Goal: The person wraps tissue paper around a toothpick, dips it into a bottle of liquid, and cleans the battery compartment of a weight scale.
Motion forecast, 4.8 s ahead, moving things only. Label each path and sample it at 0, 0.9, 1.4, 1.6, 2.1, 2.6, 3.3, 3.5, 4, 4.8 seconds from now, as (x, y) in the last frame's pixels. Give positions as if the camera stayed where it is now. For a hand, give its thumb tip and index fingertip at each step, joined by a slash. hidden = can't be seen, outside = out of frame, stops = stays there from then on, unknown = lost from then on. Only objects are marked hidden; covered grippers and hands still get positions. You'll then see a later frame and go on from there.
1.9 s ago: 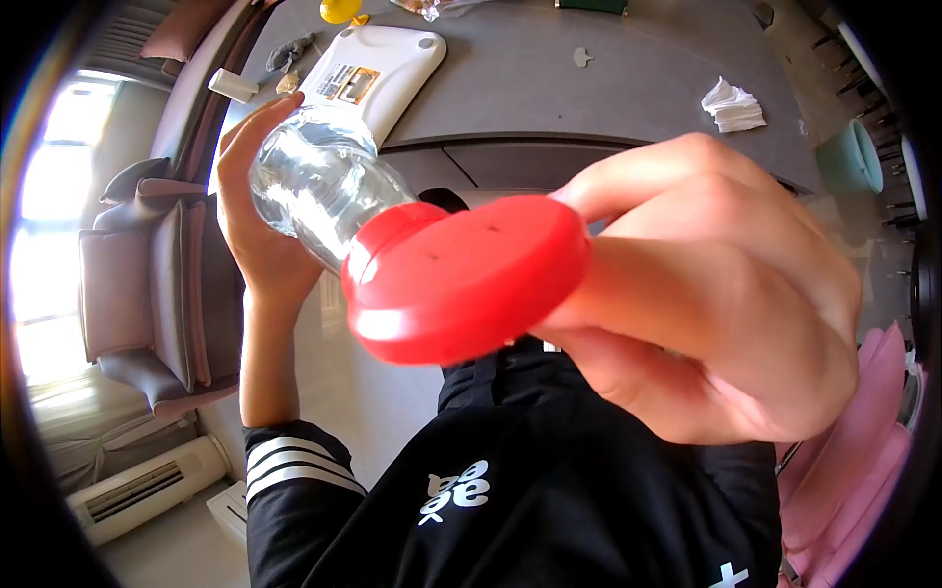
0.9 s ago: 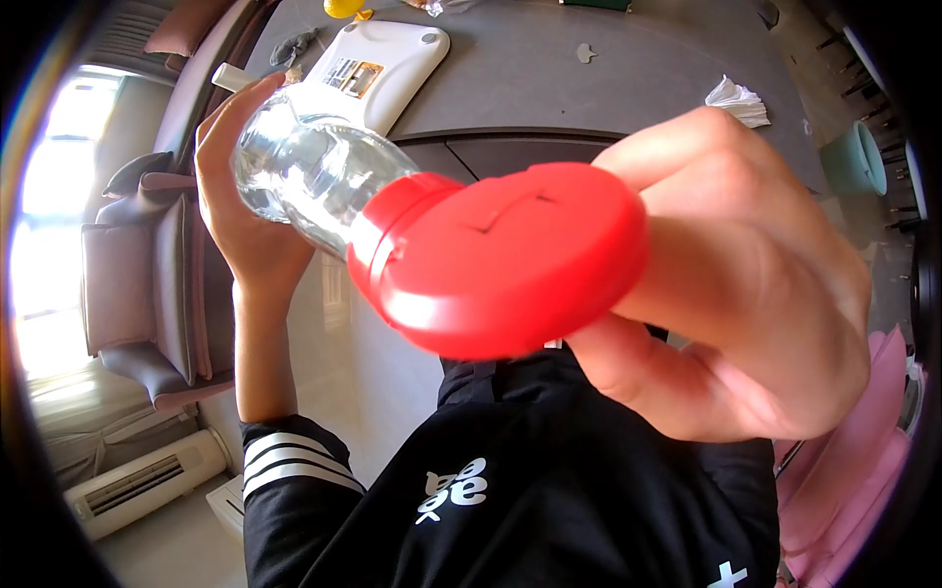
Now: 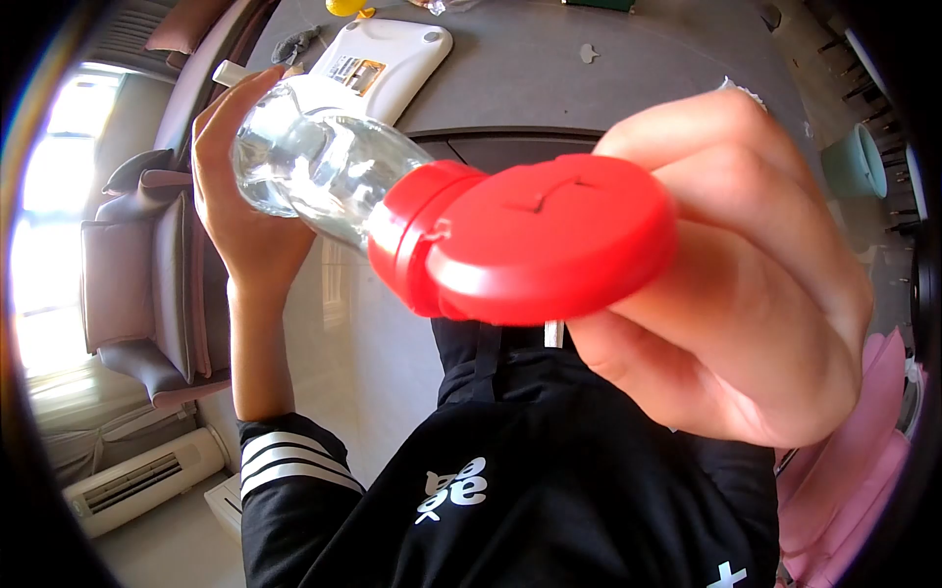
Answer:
clear bottle with red flip cap: (336, 173) (329, 167) (321, 161) (323, 163) (323, 165) (318, 165) (317, 166) (316, 163) (362, 148) (501, 68)
left hand: (355, 144)/(275, 64) (349, 143)/(262, 70) (335, 136)/(255, 54) (344, 139)/(264, 57) (343, 136)/(247, 63) (338, 142)/(249, 65) (339, 138)/(237, 64) (332, 141)/(239, 59) (394, 159)/(321, 69) (529, 111)/(480, 39)

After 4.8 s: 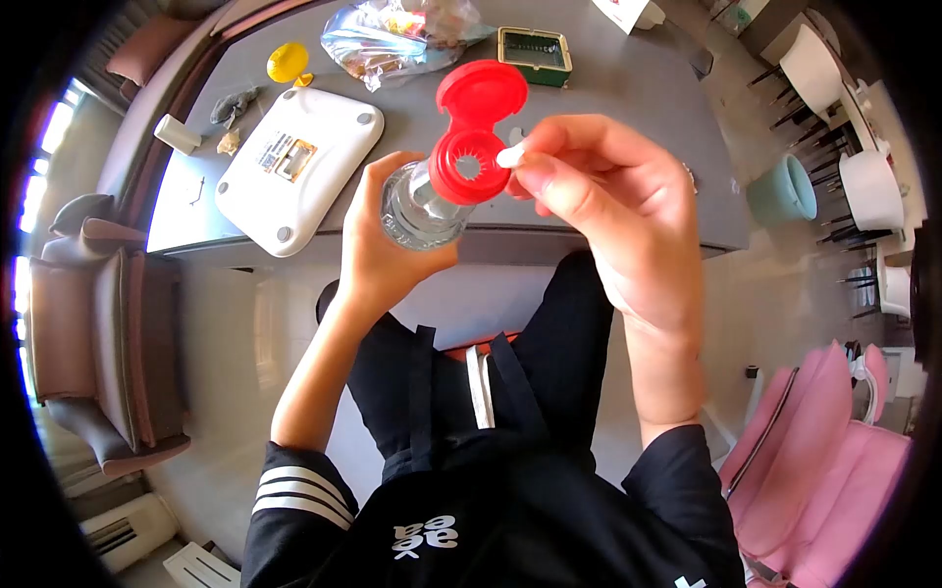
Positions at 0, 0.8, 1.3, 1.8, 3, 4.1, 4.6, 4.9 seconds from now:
clear bottle with red flip cap: (431, 198) (412, 120) (431, 123) (427, 81) stops
tissue-wrapped toothpick: (511, 156) (573, 104) (581, 163) (601, 150) (307, 139) stops
left hand: (457, 236)/(412, 157) (430, 129)/(397, 88) (425, 104)/(393, 73) (420, 140)/(352, 99) (253, 189)/(214, 196) (257, 189)/(218, 196) (257, 189)/(219, 192) (246, 193)/(210, 192)
right hand: (532, 170)/(515, 143) (580, 113)/(573, 115) (589, 173)/(585, 188) (610, 152)/(599, 165) (307, 140)/(308, 138) (299, 140)/(301, 138) (309, 142)/(310, 137) (308, 138)/(306, 136)

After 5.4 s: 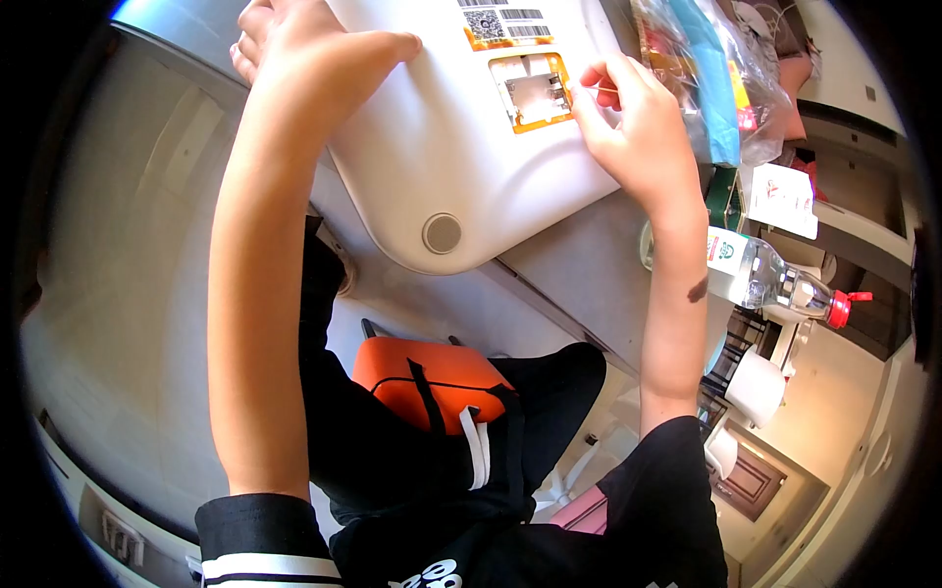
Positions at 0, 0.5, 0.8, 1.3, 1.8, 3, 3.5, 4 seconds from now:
tissue-wrapped toothpick: (583, 87) (584, 88) (589, 83) (557, 41) (557, 44) (516, 54) (511, 49) (519, 53)
left hand: (398, 46)/outside (410, 44)/outside (396, 40)/outside (405, 39)/outside (398, 38)/outside (393, 38)/outside (406, 35)/outside (402, 27)/outside
right hand: (585, 91)/(593, 85) (581, 91)/(588, 85) (580, 84)/(584, 79) (550, 39)/(557, 37) (551, 39)/(558, 41) (507, 60)/(523, 60) (520, 56)/(519, 45) (518, 55)/(518, 50)

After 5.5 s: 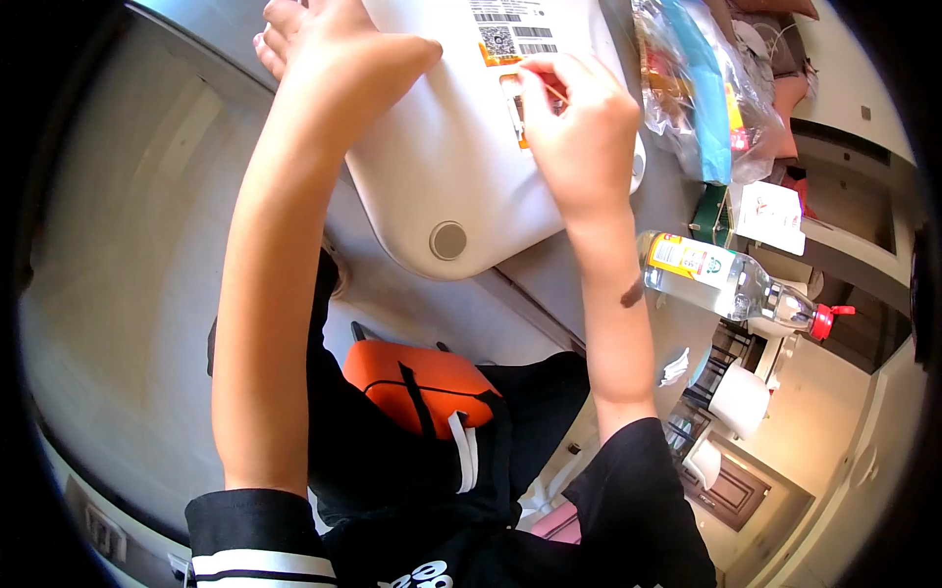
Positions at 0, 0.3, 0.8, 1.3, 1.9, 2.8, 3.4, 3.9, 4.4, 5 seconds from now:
tissue-wrapped toothpick: (533, 76) (533, 77) (538, 79) (526, 88) (521, 91) (515, 80) (516, 79) (513, 80) (525, 78) (526, 78)
left hand: (416, 43)/outside (424, 48)/outside (419, 42)/outside (414, 45)/outside (441, 38)/outside (414, 36)/outside (421, 49)/outside (415, 43)/outside (438, 18)/outside (429, 44)/outside
right hand: (527, 73)/(532, 65) (529, 76)/(530, 73) (543, 83)/(539, 76) (533, 101)/(528, 90) (530, 97)/(528, 82) (526, 85)/(527, 76) (525, 86)/(524, 84) (523, 84)/(519, 71) (537, 84)/(534, 76) (534, 82)/(534, 73)

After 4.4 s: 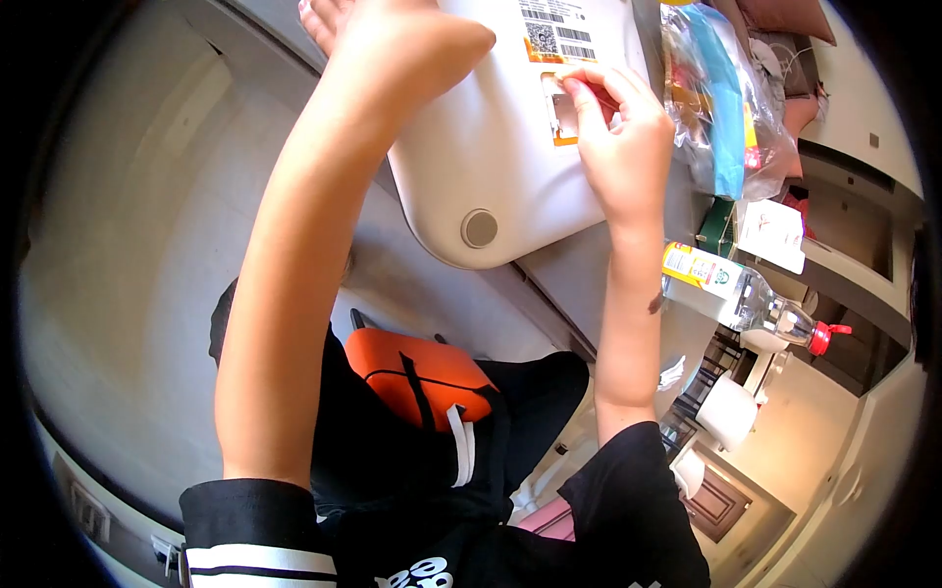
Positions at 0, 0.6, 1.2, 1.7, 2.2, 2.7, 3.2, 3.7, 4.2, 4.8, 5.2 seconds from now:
tissue-wrapped toothpick: (564, 79) (564, 79) (559, 87) (559, 88) (559, 77) (559, 85) (558, 87) (547, 77) (546, 74) (569, 101) (555, 114)
left hand: (493, 10)/outside (480, 34)/outside (478, 25)/outside (478, 31)/outside (468, 22)/outside (472, 34)/outside (473, 33)/outside (455, 24)/outside (460, 28)/outside (475, 34)/outside (473, 35)/outside
right hand: (575, 86)/(573, 78) (572, 84)/(573, 75) (566, 90)/(565, 81) (570, 94)/(570, 78) (565, 79)/(567, 73) (566, 86)/(566, 80) (562, 84)/(565, 74) (559, 84)/(560, 76) (558, 85)/(558, 79) (581, 107)/(583, 100) (560, 116)/(565, 111)

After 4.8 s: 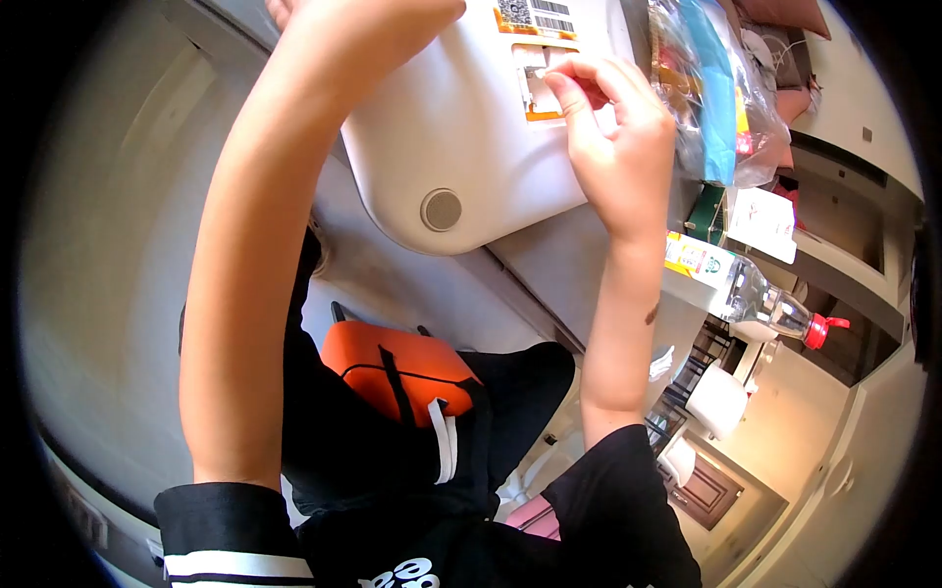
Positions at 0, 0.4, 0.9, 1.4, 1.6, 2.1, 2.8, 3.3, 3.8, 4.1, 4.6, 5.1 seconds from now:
tissue-wrapped toothpick: (545, 75) (530, 90) (553, 109) (542, 120) (543, 120) (573, 118) (566, 96) (536, 99) (587, 95) (601, 130) stops
left hand: (440, 6)/outside (438, 7)/outside (441, 3)/outside (441, 10)/outside (438, 3)/outside (439, 7)/outside (458, 10)/outside (414, 5)/outside (434, 6)/outside (440, 8)/outside (433, 5)/outside (442, 8)/outside
right hand: (558, 81)/(560, 74) (535, 92)/(541, 87) (558, 115)/(562, 105) (552, 127)/(554, 118) (559, 121)/(563, 111) (576, 120)/(581, 116) (571, 103)/(575, 92) (542, 99)/(547, 88) (593, 109)/(595, 99) (607, 134)/(607, 123) (597, 140)/(604, 119) (599, 135)/(606, 126)

